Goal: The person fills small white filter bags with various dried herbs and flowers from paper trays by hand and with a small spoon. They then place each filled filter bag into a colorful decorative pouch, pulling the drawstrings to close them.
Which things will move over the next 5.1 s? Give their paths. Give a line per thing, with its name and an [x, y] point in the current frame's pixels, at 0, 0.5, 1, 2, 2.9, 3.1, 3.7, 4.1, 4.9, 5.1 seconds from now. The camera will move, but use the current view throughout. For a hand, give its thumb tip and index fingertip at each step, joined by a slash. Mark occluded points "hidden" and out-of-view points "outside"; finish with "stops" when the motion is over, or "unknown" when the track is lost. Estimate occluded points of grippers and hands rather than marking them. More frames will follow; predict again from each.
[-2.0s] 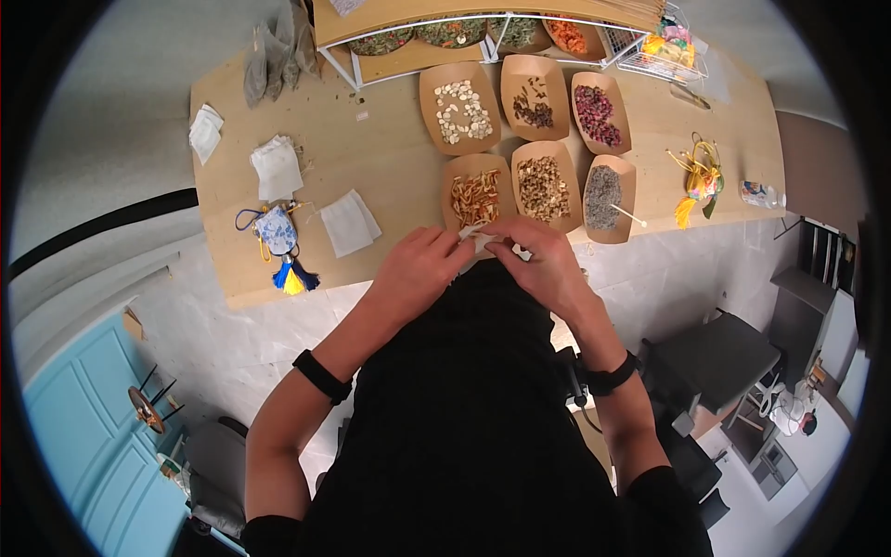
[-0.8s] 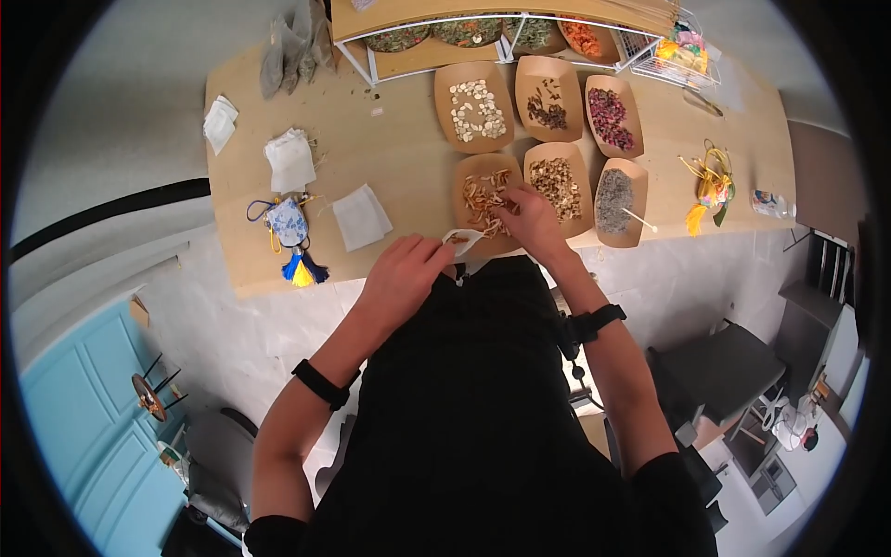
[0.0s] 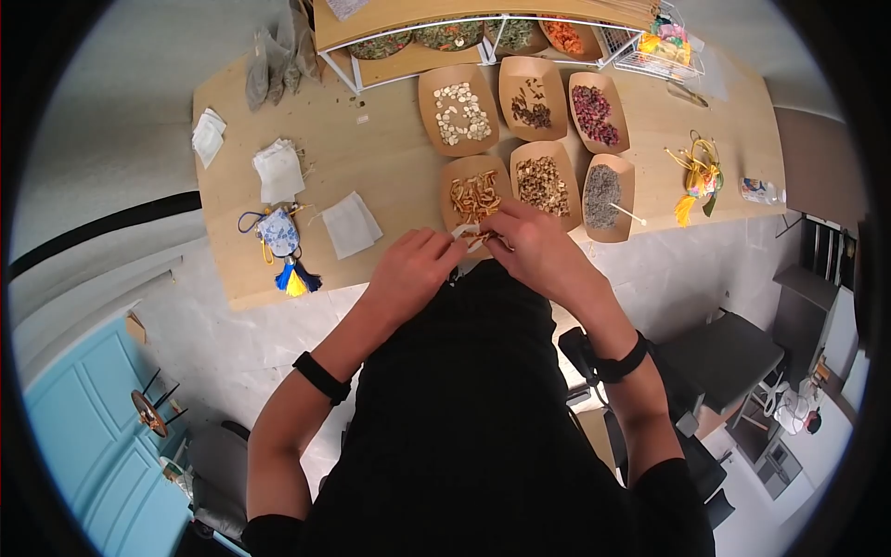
white filter bag: [468, 237] [476, 239] [484, 236] [469, 235] [462, 226] [468, 221] [476, 217] [478, 217] [481, 224] [482, 228]
left hand: [447, 262]/[459, 246] [458, 264]/[471, 246] [462, 262]/[477, 243] [444, 264]/[455, 244] [434, 254]/[448, 235] [440, 250]/[454, 231] [458, 246]/[468, 229] [457, 245]/[471, 230] [460, 253]/[474, 237] [456, 256]/[471, 239]
right hand: [494, 242]/[491, 230] [500, 244]/[501, 236] [505, 246]/[497, 233] [505, 214]/[506, 204] [498, 201]/[504, 200] [494, 210]/[498, 203] [487, 225]/[490, 212] [490, 231]/[491, 212] [504, 232]/[495, 218] [504, 228]/[497, 213]

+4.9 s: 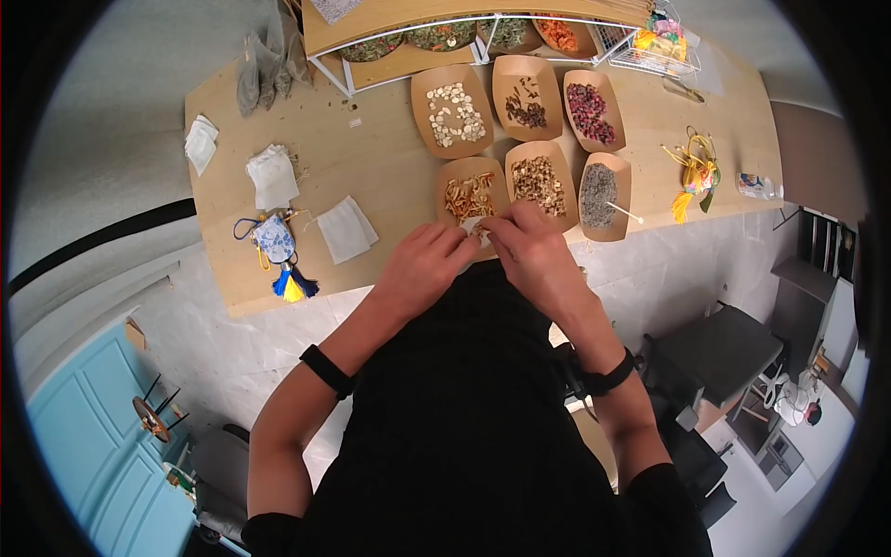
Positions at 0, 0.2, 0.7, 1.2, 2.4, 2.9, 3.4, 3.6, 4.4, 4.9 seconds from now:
white filter bag: [476, 230] [477, 234] [447, 237] [461, 227] [471, 230] [464, 230] [458, 233] [452, 239] [453, 236] [441, 235]
left hand: [456, 259]/[470, 242] [452, 261]/[467, 245] [426, 268]/[436, 250] [433, 255]/[449, 238] [445, 253]/[458, 235] [442, 260]/[457, 244] [443, 256]/[454, 240] [441, 254]/[451, 241] [434, 256]/[446, 240] [419, 257]/[429, 242]
right hand: [500, 237]/[490, 224] [499, 233]/[493, 219] [485, 214]/[484, 206] [498, 214]/[498, 201] [486, 242]/[478, 224] [483, 240]/[485, 229] [470, 255]/[467, 235] [472, 268]/[465, 245] [477, 252]/[474, 239] [471, 216]/[475, 204]

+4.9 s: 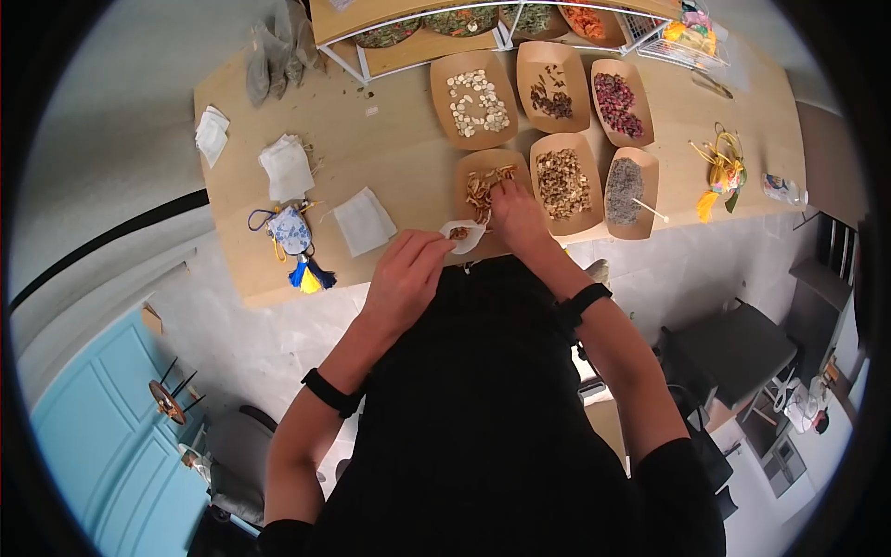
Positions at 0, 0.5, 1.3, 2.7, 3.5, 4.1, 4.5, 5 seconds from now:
white filter bag: [462, 235] [468, 227] [473, 229] [482, 226] [467, 235] [468, 225] [496, 218] [498, 220]
left hand: [439, 258]/[449, 244] [443, 249]/[453, 235] [449, 248]/[460, 239] [465, 247]/[476, 234] [441, 254]/[451, 246] [442, 245]/[453, 235] [474, 235]/[485, 225] [481, 238]/[491, 227]
right hand: [494, 210]/[498, 198] [516, 208]/[517, 201] [514, 208]/[519, 203] [505, 240]/[498, 220] [505, 218]/[511, 204] [517, 208]/[524, 200] [518, 220]/[522, 207] [520, 239]/[518, 216]

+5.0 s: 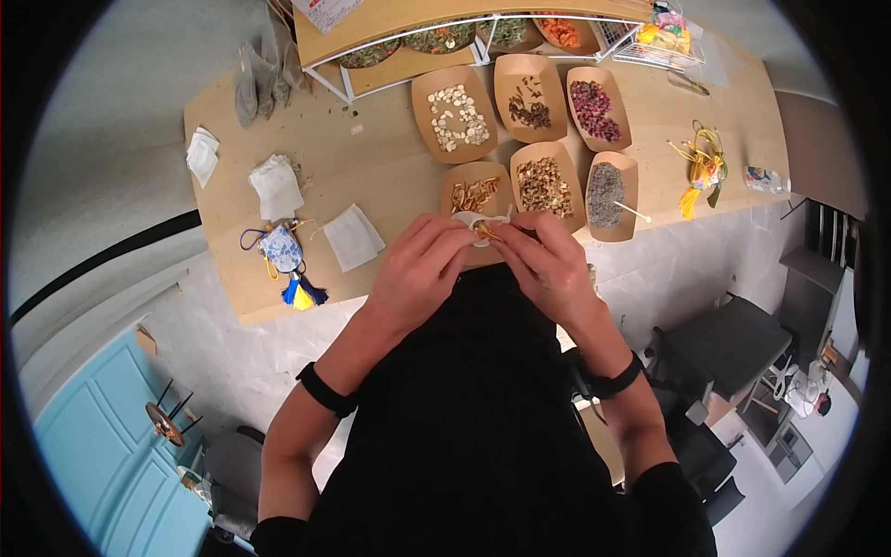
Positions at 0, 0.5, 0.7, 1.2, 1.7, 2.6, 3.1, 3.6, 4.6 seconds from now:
white filter bag: [479, 228] [484, 238] [487, 245] [495, 255] [483, 270] [453, 265] [409, 253] [432, 235] [475, 244]
left hand: [464, 247]/[472, 236] [467, 263]/[478, 255] [468, 271]/[480, 262] [472, 273]/[484, 264] [453, 292]/[465, 285] [427, 289]/[437, 282] [379, 278]/[386, 271] [407, 257]/[415, 249] [454, 265]/[464, 259]
right hand: [501, 245]/[498, 224] [520, 256]/[511, 245] [523, 258]/[513, 249] [521, 268]/[516, 252] [522, 297]/[513, 282] [525, 237]/[521, 223] [493, 226]/[496, 219] [500, 225]/[498, 213] [503, 250]/[495, 240]

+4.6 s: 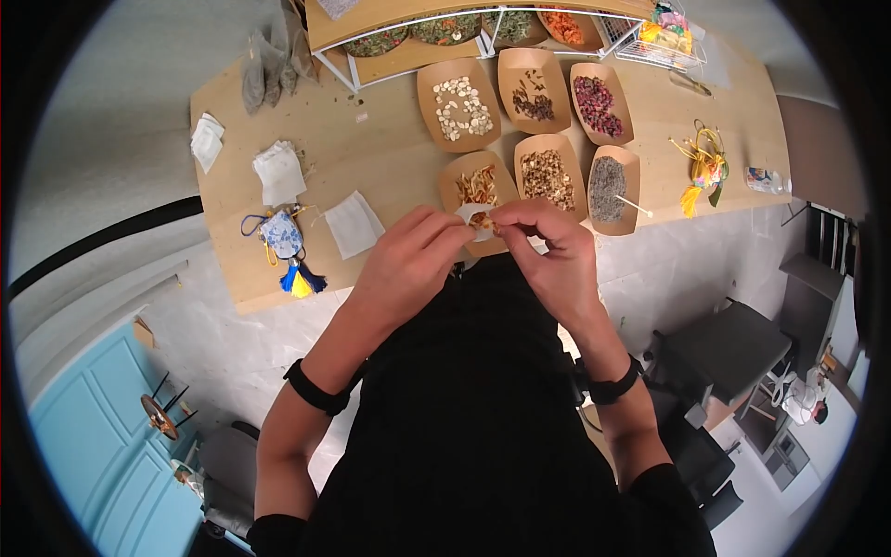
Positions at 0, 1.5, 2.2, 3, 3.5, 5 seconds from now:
white filter bag: [477, 221] [449, 214] [477, 210] [437, 179] [435, 145] [515, 237]
left hand: [457, 242]/[467, 235] [418, 235]/[430, 226] [452, 231]/[464, 223] [392, 201]/[406, 189] [393, 167]/[401, 153] [480, 252]/[492, 246]
right hand: [506, 227]/[498, 216] [498, 199]/[503, 193] [491, 228]/[486, 205] [486, 221]/[491, 214] [507, 215]/[508, 209] [553, 247]/[550, 218]

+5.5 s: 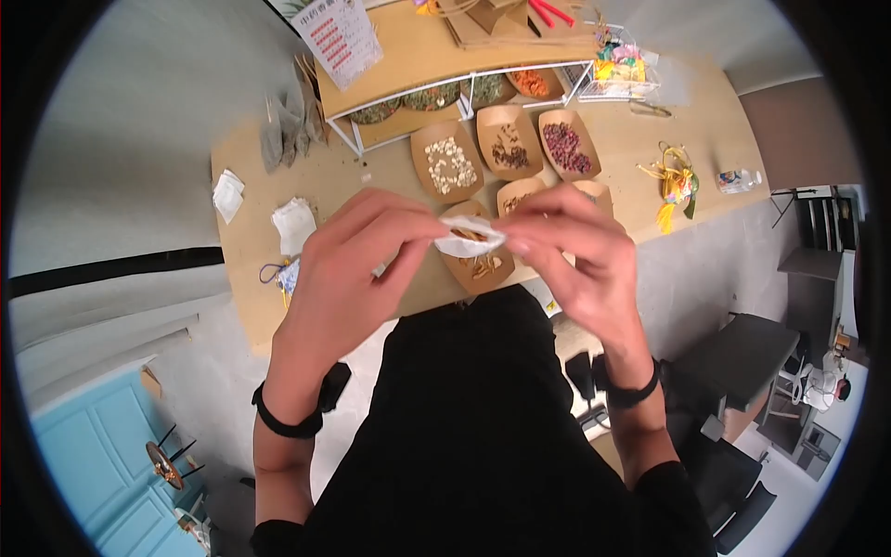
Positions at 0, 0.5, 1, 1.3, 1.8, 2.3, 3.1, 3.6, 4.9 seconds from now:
white filter bag: [469, 235] [471, 227] [523, 220] [586, 210] [667, 204] [681, 212] [661, 242] [631, 278] [537, 282]
blue and white pouch with tassel: [288, 277] [288, 277] [288, 277] [288, 277] [288, 277] [288, 277] [288, 277] [288, 277] [277, 301]
left hand: [423, 239]/[435, 229] [404, 223]/[415, 209] [505, 199]/[517, 178] [585, 188]/[570, 195] [677, 205]/[668, 193] [685, 209]/[682, 214] [670, 234]/[655, 235] [654, 284]/[624, 235] [286, 311]/[270, 306]
right hand: [511, 236]/[502, 223] [522, 208]/[517, 199] [561, 211]/[550, 206] [627, 185]/[617, 191] [683, 178]/[687, 202] [712, 163]/[714, 189] [674, 206]/[668, 214] [652, 278]/[645, 277] [546, 279]/[545, 287]

